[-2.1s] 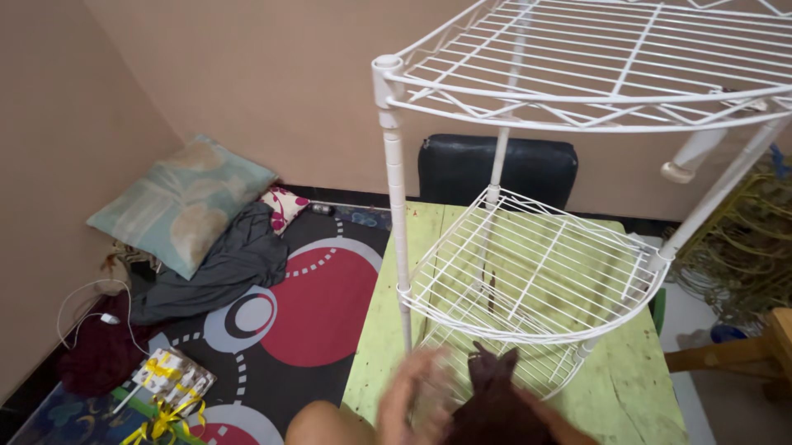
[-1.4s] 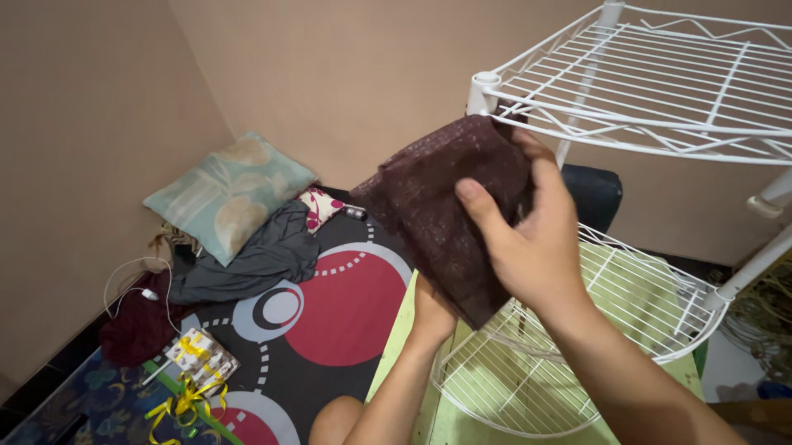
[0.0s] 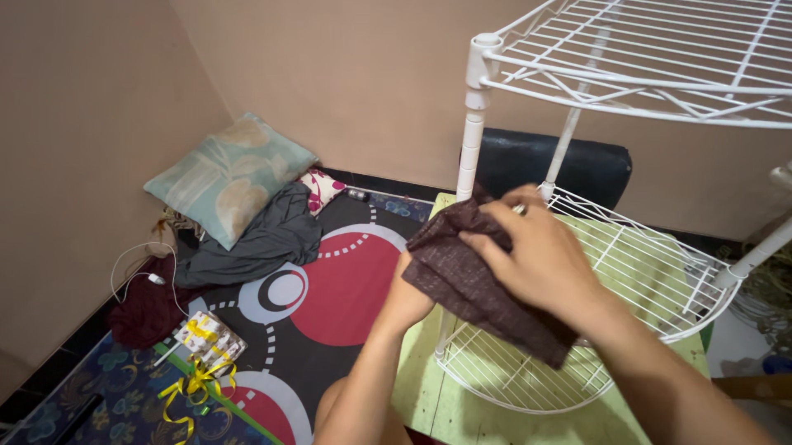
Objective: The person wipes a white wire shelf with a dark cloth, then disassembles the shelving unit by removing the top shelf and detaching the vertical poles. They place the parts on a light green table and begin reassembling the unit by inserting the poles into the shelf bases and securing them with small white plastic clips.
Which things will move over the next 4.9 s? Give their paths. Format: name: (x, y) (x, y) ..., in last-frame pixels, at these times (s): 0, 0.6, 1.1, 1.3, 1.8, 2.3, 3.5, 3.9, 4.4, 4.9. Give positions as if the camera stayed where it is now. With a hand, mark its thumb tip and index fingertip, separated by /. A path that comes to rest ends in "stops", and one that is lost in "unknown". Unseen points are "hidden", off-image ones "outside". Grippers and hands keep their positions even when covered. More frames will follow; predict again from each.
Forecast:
dark brown cloth: (476, 278) (465, 231) (495, 317) (500, 271) (754, 279) (709, 227) (535, 297) (566, 221) (545, 243) (660, 284)
left hand: (453, 263)/(452, 242) (466, 63)/(464, 17) (480, 57)/(487, 26) (473, 57)/(485, 24) (471, 65)/(486, 31) (474, 53)/(486, 16) (455, 271)/(462, 242) (455, 270)/(463, 241) (454, 270)/(468, 248) (455, 273)/(468, 250)
right hand: (472, 234)/(480, 210) (453, 181)/(478, 143) (463, 263)/(470, 245) (504, 237)/(516, 216) outside (769, 180)/outside (522, 276)/(497, 256) (569, 202)/(565, 179) (535, 247)/(509, 236) (646, 242)/(617, 235)

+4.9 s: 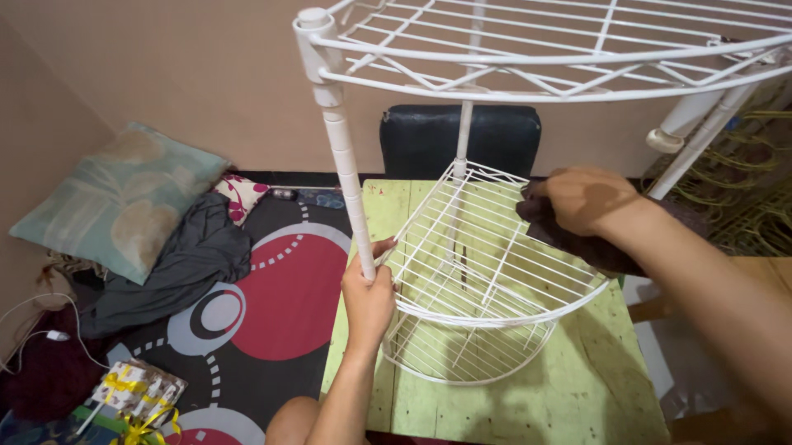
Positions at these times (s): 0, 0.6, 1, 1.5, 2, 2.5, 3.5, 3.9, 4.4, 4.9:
dark brown cloth: (575, 237) (623, 277) (528, 214) (529, 238) (517, 236) (514, 236) (510, 248) (488, 220) (503, 220) (508, 231)
left hand: (383, 270)/(392, 242) (385, 268)/(395, 242) (385, 269)/(394, 243) (387, 270)/(394, 246) (388, 275)/(397, 247) (387, 276)/(396, 249) (389, 270)/(394, 247) (391, 270)/(395, 247) (377, 299)/(378, 276) (372, 300)/(387, 289)
right hand: (557, 200)/(532, 197) (590, 237)/(570, 208) (513, 173)/(520, 142) (480, 162)/(487, 169) (459, 175)/(476, 173) (461, 176)/(471, 169) (491, 231)/(484, 197) (472, 197)/(466, 175) (493, 192)/(480, 169) (501, 204)/(487, 177)

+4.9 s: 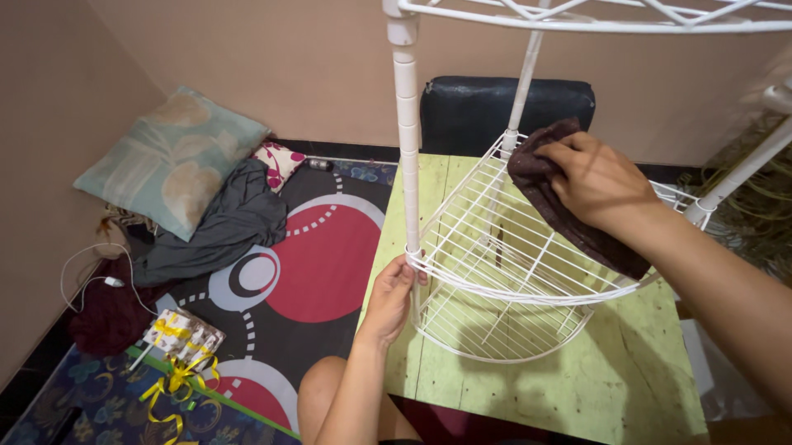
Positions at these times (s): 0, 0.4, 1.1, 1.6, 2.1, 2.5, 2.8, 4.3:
dark brown cloth: (557, 208) (551, 211) (483, 234) (557, 198) (454, 217) (516, 225) (568, 214) (667, 265)
left hand: (409, 267)/(424, 259) (407, 266)/(423, 261) (404, 264)/(422, 259) (402, 256)/(425, 256) (425, 241)/(427, 227) (425, 234)/(426, 221) (427, 232)/(428, 220) (427, 227)/(429, 215)
right hand: (552, 179)/(540, 151) (544, 186)/(534, 155) (485, 232)/(464, 210) (555, 170)/(556, 147) (463, 241)/(447, 222) (519, 198)/(496, 185) (555, 173)/(555, 158) (679, 275)/(657, 242)

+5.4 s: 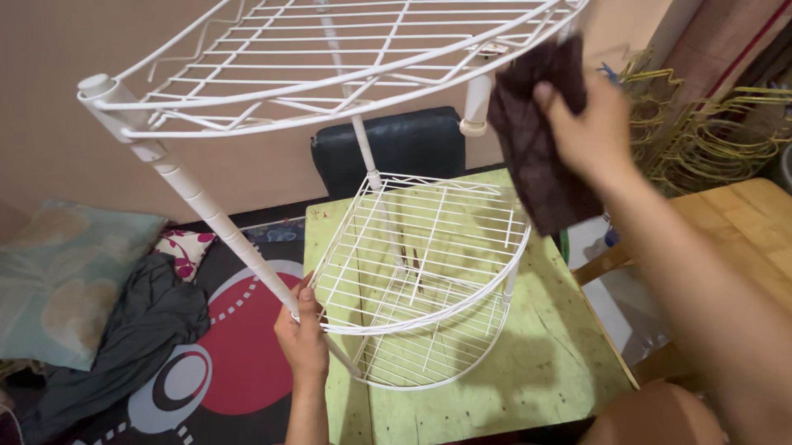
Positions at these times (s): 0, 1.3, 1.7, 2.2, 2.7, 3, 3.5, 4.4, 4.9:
dark brown cloth: (538, 142) (544, 279) (448, 367) (466, 358) (516, 331) (580, 258) (496, 309) (506, 302) (363, 358)
right hand: (542, 86)/(552, 78) (583, 241)/(542, 233) (481, 331)/(448, 326) (506, 299)/(477, 294) (562, 281)/(545, 268) (638, 241)/(627, 228) (512, 289)/(520, 266) (514, 292)/(519, 279) (382, 388)/(348, 344)

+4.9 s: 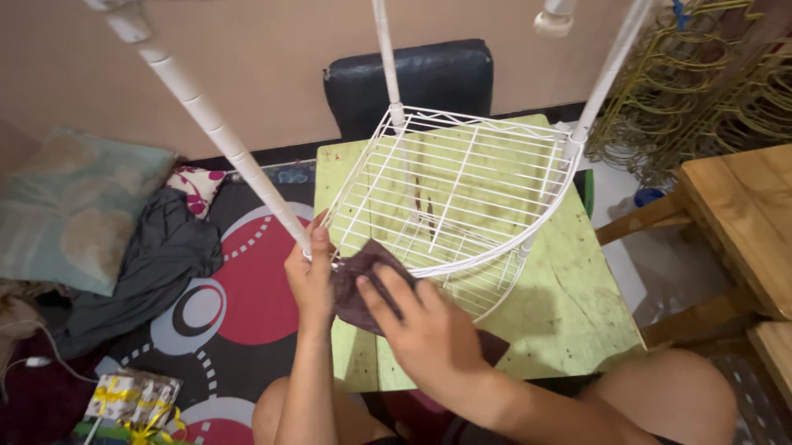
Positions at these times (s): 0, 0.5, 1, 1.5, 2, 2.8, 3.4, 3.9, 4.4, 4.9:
dark brown cloth: (377, 294) (372, 290) (493, 261) (568, 215) (546, 236) (376, 315) (377, 306) (358, 326) (372, 342) (376, 343)
left hand: (319, 229)/(327, 214) (324, 230)/(330, 213) (325, 229)/(329, 214) (325, 232)/(331, 215) (323, 228)/(330, 214) (292, 255)/(331, 214) (338, 243)/(333, 217) stops
right hand: (396, 325)/(363, 279) (398, 302)/(365, 278) (502, 285)/(495, 257) (587, 198)/(589, 173) (572, 207)/(571, 201) (405, 342)/(379, 306) (383, 302)/(379, 272) (354, 300)/(359, 280) (352, 302)/(358, 290) (365, 323)/(372, 304)

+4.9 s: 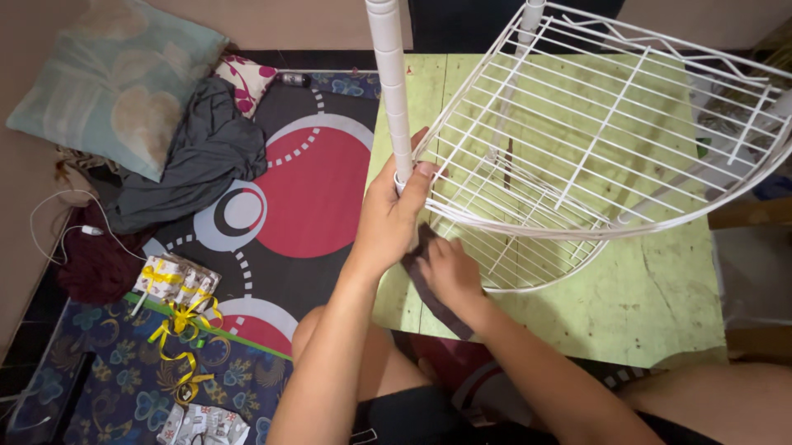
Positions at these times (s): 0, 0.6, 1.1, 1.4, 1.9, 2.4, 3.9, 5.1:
dark brown cloth: (427, 284) (507, 302) (537, 294) (462, 282) (449, 282) (537, 294) (627, 244) outside
left hand: (428, 168)/(428, 134) (426, 169)/(425, 135) (428, 168)/(428, 135) (423, 166)/(423, 135) (422, 166)/(422, 134) (420, 169)/(420, 140) (422, 171)/(422, 141) (412, 165)/(412, 138)
right hand: (419, 261)/(430, 243) (511, 307)/(503, 284) (546, 306)/(533, 285) (461, 292)/(458, 280) (442, 292)/(443, 272) (539, 306)/(529, 286) (654, 208)/(665, 195) outside

